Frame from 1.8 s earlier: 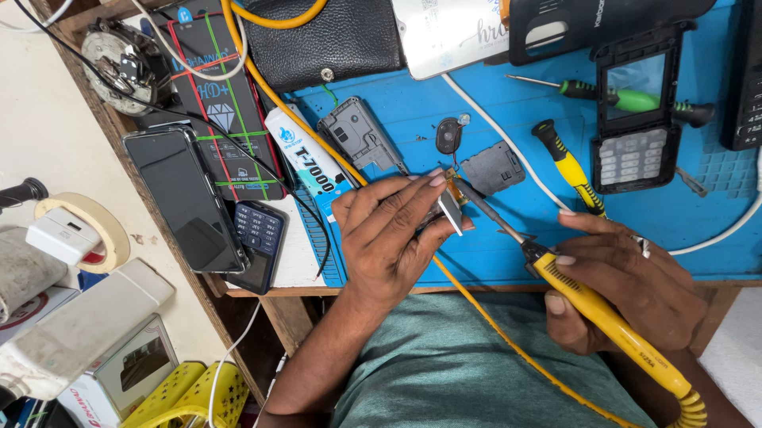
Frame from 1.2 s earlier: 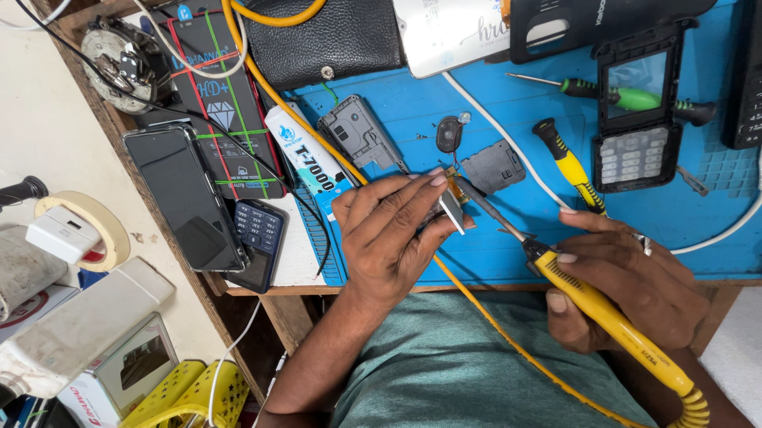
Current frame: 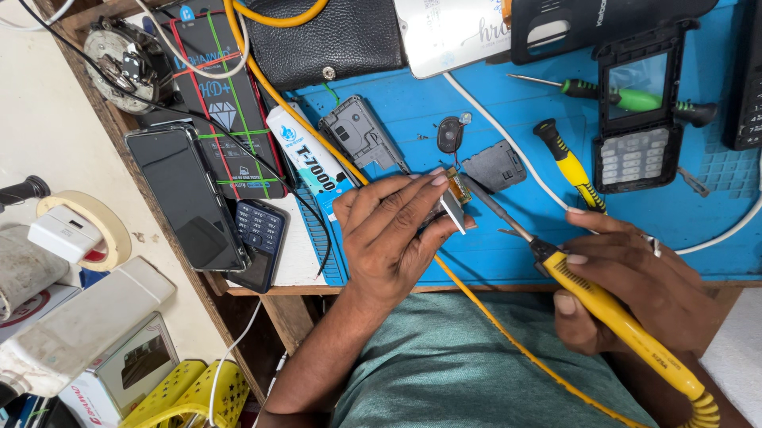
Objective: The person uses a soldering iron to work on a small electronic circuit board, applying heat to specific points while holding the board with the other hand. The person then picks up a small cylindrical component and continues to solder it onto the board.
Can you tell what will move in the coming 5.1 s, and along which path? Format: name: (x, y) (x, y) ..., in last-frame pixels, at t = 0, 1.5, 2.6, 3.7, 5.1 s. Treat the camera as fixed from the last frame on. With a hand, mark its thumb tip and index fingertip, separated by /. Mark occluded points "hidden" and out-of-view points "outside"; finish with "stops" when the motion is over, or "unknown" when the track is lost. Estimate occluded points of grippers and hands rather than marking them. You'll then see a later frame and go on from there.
left hand: (471, 229)/(445, 184) (474, 230)/(444, 185) (473, 229)/(445, 183) (464, 214)/(442, 182) (458, 219)/(441, 184)
right hand: (562, 275)/(574, 258) (552, 278)/(562, 263) (557, 272)/(569, 260) (582, 286)/(604, 269) (562, 276)/(572, 261)

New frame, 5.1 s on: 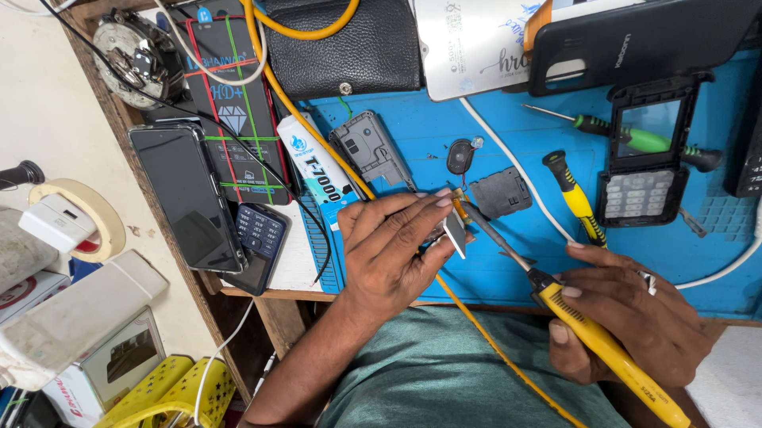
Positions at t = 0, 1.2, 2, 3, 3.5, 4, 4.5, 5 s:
yellow soldering iron: (586, 331) (590, 332) (590, 329) (593, 329) (600, 332) (605, 354) (594, 354) (588, 349)
right hand: (560, 302)/(571, 288) (562, 306)/(574, 289) (563, 309)/(577, 287) (564, 311)/(574, 294) (570, 313)/(587, 295) (585, 334)/(602, 309) (579, 343)/(594, 312) (567, 331)/(588, 306)

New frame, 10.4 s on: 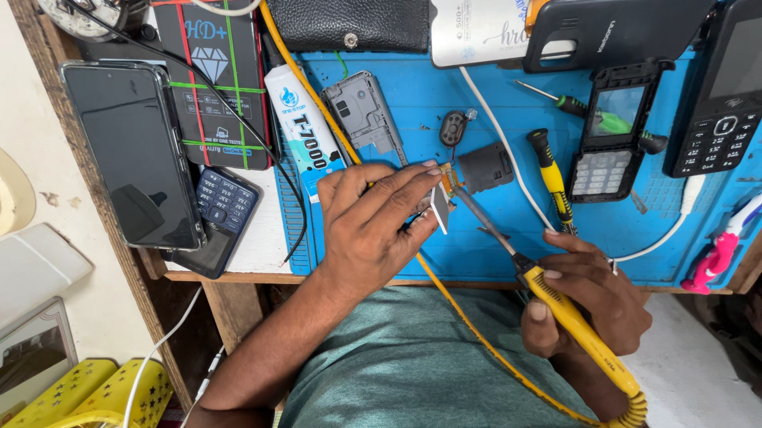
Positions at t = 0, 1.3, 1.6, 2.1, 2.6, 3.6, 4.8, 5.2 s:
yellow soldering iron: (558, 307) (560, 307) (558, 307) (599, 308) (633, 307) (569, 295) (655, 247) (674, 235)
small phone circuit board with screen and wired parts: (438, 197) (438, 197) (437, 196) (444, 191) (464, 191) (444, 164) (463, 154) (480, 152)
left hand: (446, 205)/(434, 174) (446, 209)/(434, 174) (444, 209)/(432, 175) (460, 218)/(446, 166) (457, 211)/(467, 152) (436, 171)/(427, 134) (451, 161)/(455, 129) (471, 159)/(480, 123)
right hand: (539, 288)/(558, 271) (541, 290)/(560, 269) (540, 291)/(557, 271) (594, 305)/(607, 277) (627, 305)/(649, 277) (541, 276)/(582, 265) (688, 268)/(658, 250) (703, 240)/(665, 227)

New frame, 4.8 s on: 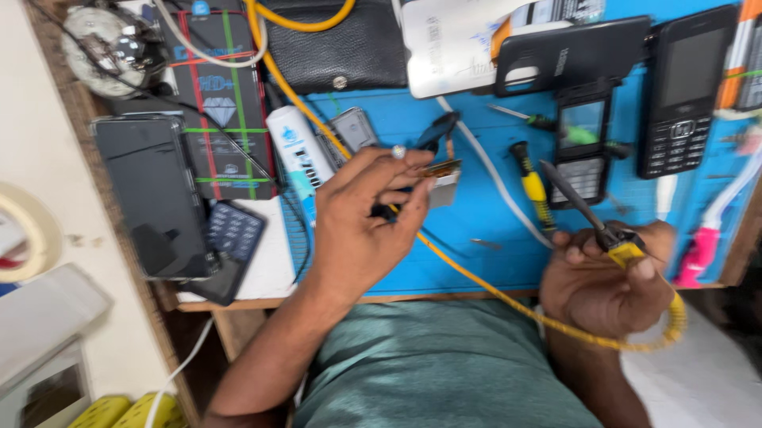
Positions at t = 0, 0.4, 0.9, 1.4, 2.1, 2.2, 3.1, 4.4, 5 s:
yellow soldering iron: (621, 247) (639, 235) (641, 249) (662, 99) (677, 128) (667, 135) (557, 281) (528, 282) (529, 279)
left hand: (427, 185)/(427, 158) (444, 182)/(447, 152) (424, 187)/(420, 164) (427, 183)/(423, 167) (431, 185)/(430, 172) (430, 187)/(426, 170) (427, 179)/(420, 152) (421, 172)/(423, 156) (417, 173)/(420, 158)
right hand: (651, 263)/(625, 250) (665, 238)/(629, 229) (635, 252)/(660, 232) (626, 72)/(638, 52) (712, 129)/(667, 140) (701, 130)/(662, 150) (528, 259)/(555, 246) (494, 260)/(516, 245) (497, 255)/(517, 240)

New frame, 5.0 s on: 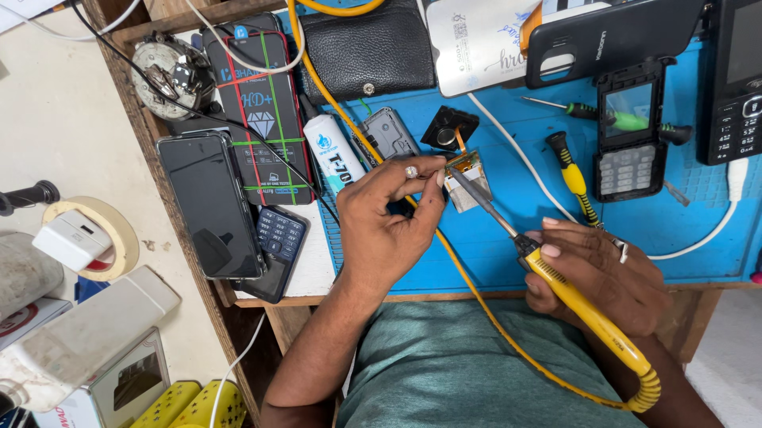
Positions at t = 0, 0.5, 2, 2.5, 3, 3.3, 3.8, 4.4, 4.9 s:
left hand: (438, 178)/(440, 163) (439, 178)/(440, 161) (438, 178)/(439, 165) (438, 178)/(438, 168) (437, 180)/(439, 168) (437, 178)/(437, 172) (437, 179)/(438, 166) (437, 180)/(437, 167) (438, 178)/(435, 178)

